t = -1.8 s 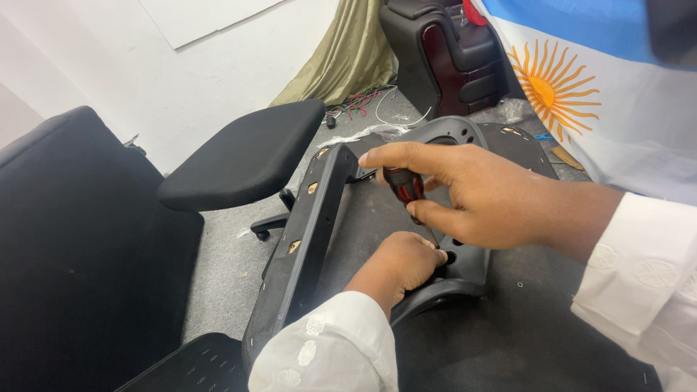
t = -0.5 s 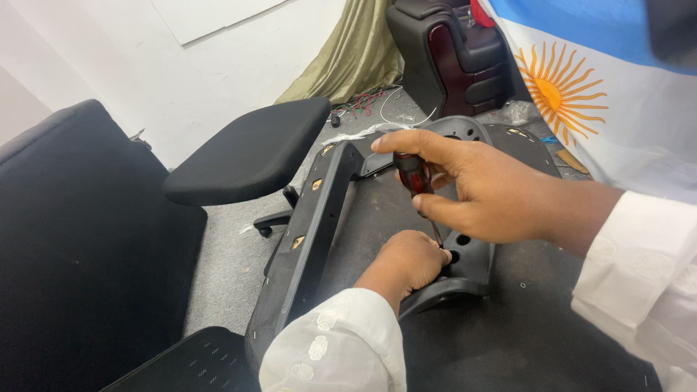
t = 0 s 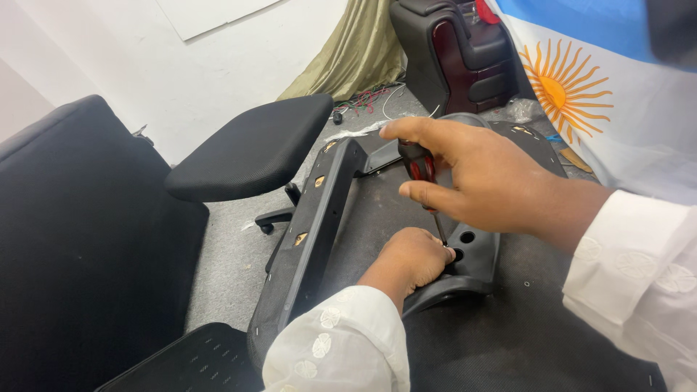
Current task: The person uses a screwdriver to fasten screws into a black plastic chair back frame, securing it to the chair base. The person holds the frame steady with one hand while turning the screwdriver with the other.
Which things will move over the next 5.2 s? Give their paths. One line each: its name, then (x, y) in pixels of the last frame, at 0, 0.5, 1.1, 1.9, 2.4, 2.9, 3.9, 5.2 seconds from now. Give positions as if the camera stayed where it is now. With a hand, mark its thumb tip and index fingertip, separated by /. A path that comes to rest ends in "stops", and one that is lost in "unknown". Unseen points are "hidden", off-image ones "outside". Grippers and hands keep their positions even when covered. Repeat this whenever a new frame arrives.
red and black screwdriver: (424, 180) (415, 198) (416, 188) (417, 186) (417, 184) (431, 175) (422, 182) (415, 189)
left hand: (455, 252)/(443, 260) (450, 251)/(447, 260) (451, 251)/(448, 260) (443, 256)/(444, 254) stops
right hand: (405, 194)/(378, 128) (429, 203)/(365, 166) (413, 210)/(370, 152) (425, 201)/(375, 143) (414, 184)/(371, 131) (412, 188)/(397, 136) (412, 164)/(395, 124) (410, 202)/(371, 152)

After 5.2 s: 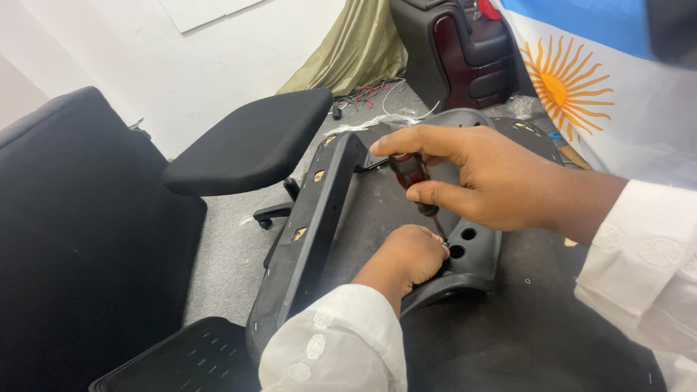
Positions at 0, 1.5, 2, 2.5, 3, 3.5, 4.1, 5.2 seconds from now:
red and black screwdriver: (418, 185) (413, 177) (417, 178) (422, 171) (426, 172) (413, 183) (415, 180) (423, 173)
right hand: (413, 198)/(374, 148) (407, 187)/(375, 133) (411, 180)/(387, 127) (408, 176)/(413, 123) (430, 179)/(388, 119) (409, 205)/(370, 144) (416, 198)/(371, 137) (423, 190)/(388, 126)

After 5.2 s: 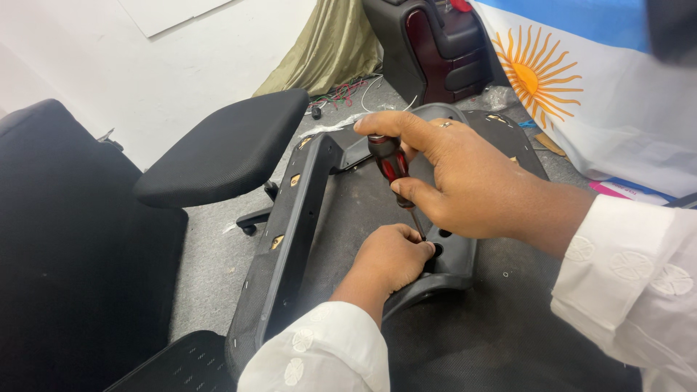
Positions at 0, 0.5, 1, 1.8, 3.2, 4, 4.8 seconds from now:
red and black screwdriver: (396, 174) (398, 175) (401, 175) (436, 161) (415, 209) (447, 179) (458, 195)
left hand: (433, 247)/(423, 250) (431, 245)/(421, 249) (431, 245)/(422, 249) (433, 249)/(421, 246) (385, 188)/(416, 195) (393, 165)/(423, 185) (470, 309)/(434, 255)
right hand: (398, 191)/(359, 127) (407, 187)/(366, 116) (402, 197)/(374, 121) (437, 182)/(438, 94) (416, 235)/(425, 224) (441, 207)/(444, 196) (454, 221)/(454, 214)

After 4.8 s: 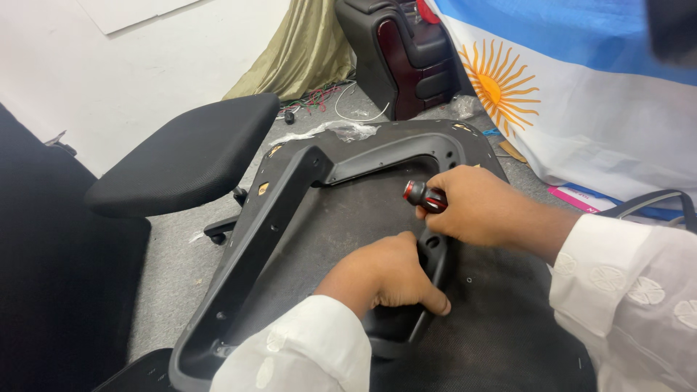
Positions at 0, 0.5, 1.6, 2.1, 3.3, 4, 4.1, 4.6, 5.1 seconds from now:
red and black screwdriver: (431, 199) (424, 220) (434, 191) (437, 188) (435, 212) (437, 219) (440, 224) (443, 229) (445, 223)
black plastic chair frame: (267, 233) (269, 237) (272, 235) (272, 235) (277, 234) stops
left hand: (444, 313)/(409, 259) (446, 260)/(439, 251) (416, 220)/(426, 228) (426, 229)/(427, 238) (450, 268)/(439, 253) (448, 281)/(443, 265) (451, 282)/(445, 269) (469, 262)/(470, 259) (471, 257)/(474, 259)
right hand: (427, 225)/(428, 217) (431, 247)/(426, 234) (414, 224)/(430, 219) (433, 217)/(446, 210) (459, 231)/(464, 220) (458, 247)/(466, 235) (461, 253)/(472, 238) (465, 259)/(475, 240) (464, 259)/(473, 236)

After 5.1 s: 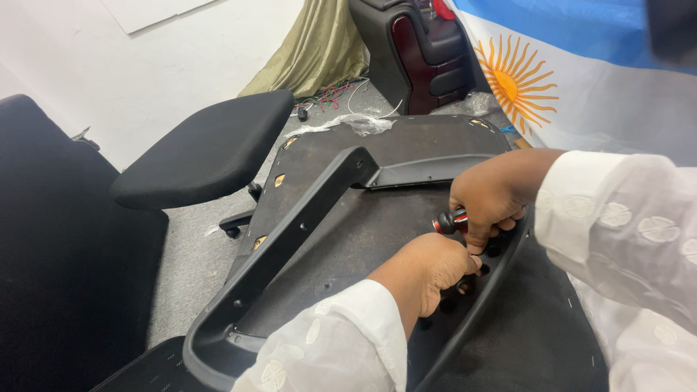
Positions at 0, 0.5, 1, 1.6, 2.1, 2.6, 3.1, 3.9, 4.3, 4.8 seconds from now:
red and black screwdriver: (457, 222) (466, 204) (484, 120) (470, 154) (461, 161) (450, 164) (440, 171) (436, 176) (442, 184) (449, 184)
left hand: (482, 257)/(485, 258) (473, 251)/(484, 259) (458, 231)/(470, 245) (481, 260)/(485, 273) (479, 260)/(483, 275) (479, 259)/(486, 269) (478, 263)/(487, 270) (472, 262)/(478, 274) stops
right hand: (476, 258)/(485, 236) (468, 229)/(463, 214) (469, 110)/(465, 61) (459, 161)/(452, 81) (449, 171)/(435, 91) (444, 179)/(417, 105) (432, 190)/(404, 113) (437, 197)/(395, 116) (437, 204)/(392, 127) (449, 205)/(413, 126)

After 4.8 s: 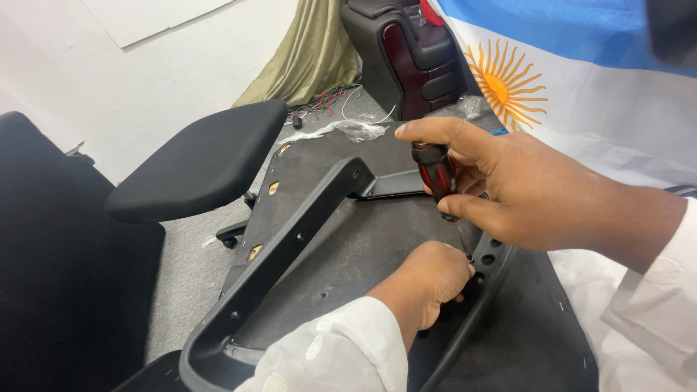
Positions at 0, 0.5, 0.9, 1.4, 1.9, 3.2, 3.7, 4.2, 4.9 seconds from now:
red and black screwdriver: (441, 188) (451, 186) (449, 188) (446, 190) (454, 187) (452, 188) (446, 196) (452, 187) (451, 199)
right hand: (441, 209)/(403, 132) (452, 215)/(426, 139) (454, 213)/(409, 131) (450, 215)/(404, 135) (450, 211)/(407, 127) (450, 214)/(410, 133) (447, 216)/(396, 141) (445, 211)/(412, 131) (443, 225)/(418, 150)

